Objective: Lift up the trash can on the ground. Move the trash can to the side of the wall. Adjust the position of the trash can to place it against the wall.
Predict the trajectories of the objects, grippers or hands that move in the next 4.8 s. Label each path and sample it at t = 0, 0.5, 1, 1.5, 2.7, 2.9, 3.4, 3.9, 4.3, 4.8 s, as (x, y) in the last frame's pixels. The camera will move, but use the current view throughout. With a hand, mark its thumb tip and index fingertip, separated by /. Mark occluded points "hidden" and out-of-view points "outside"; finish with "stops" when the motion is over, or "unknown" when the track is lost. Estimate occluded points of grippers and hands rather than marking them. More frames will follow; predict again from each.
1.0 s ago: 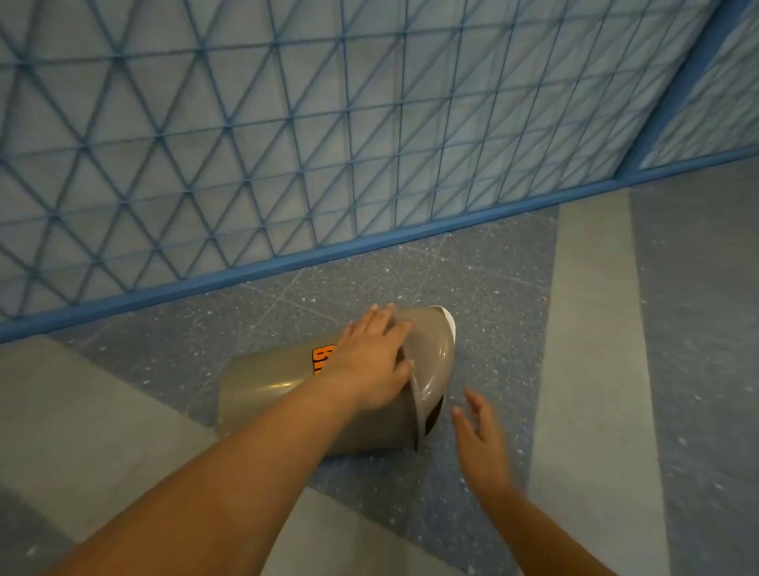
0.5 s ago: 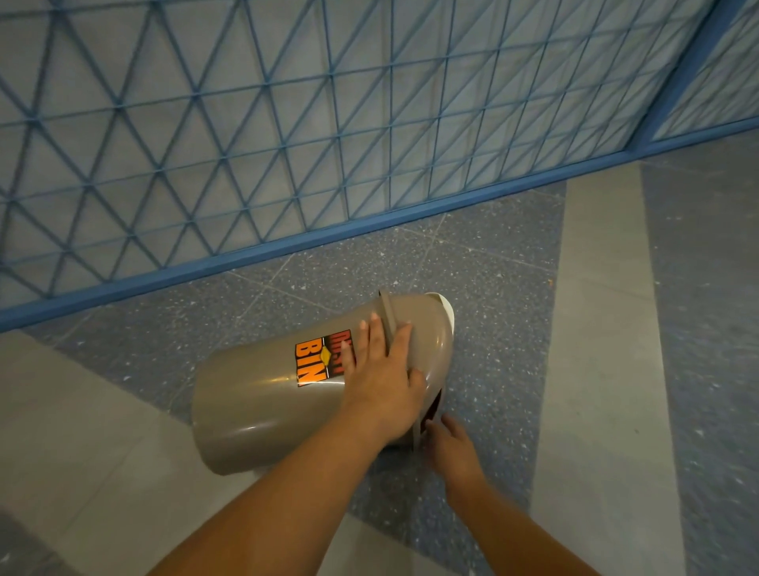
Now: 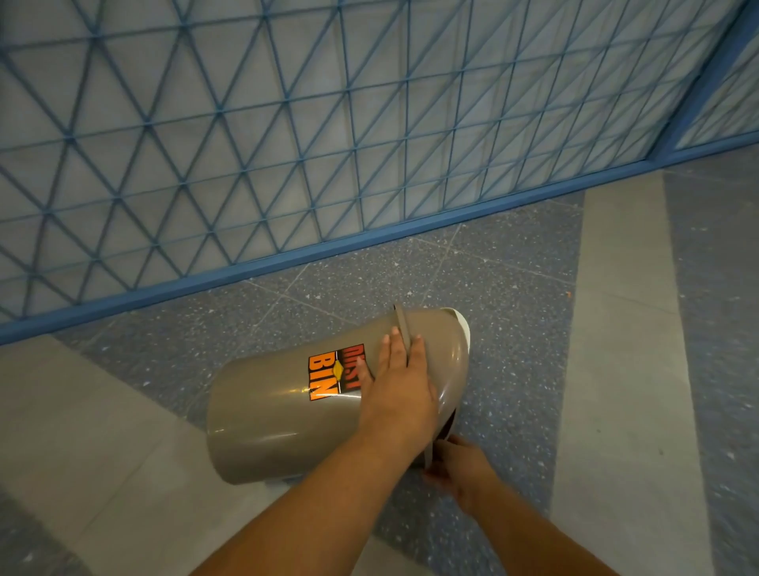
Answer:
brown trash can with white swing lid: (344, 398) (298, 366) (172, 384) (106, 415) (200, 332) (213, 295) (220, 253) (220, 247) stops
left hand: (423, 371)/(415, 326) (286, 316)/(283, 276) (61, 377)/(74, 331) (1, 461)/(15, 406) (120, 387)/(128, 372) (143, 336)/(149, 328) (157, 280)/(161, 277) (153, 268)/(167, 267) (153, 268)/(165, 267) (162, 269)/(174, 267)
right hand: (432, 448)/(423, 440) (390, 388)/(386, 384) (247, 366)/(279, 330) (152, 426)/(202, 370) (292, 323)/(293, 316) (296, 279)/(297, 277) (291, 233)/(294, 234) (287, 227)/(288, 231) (284, 232)/(289, 233) (289, 227)/(291, 227)

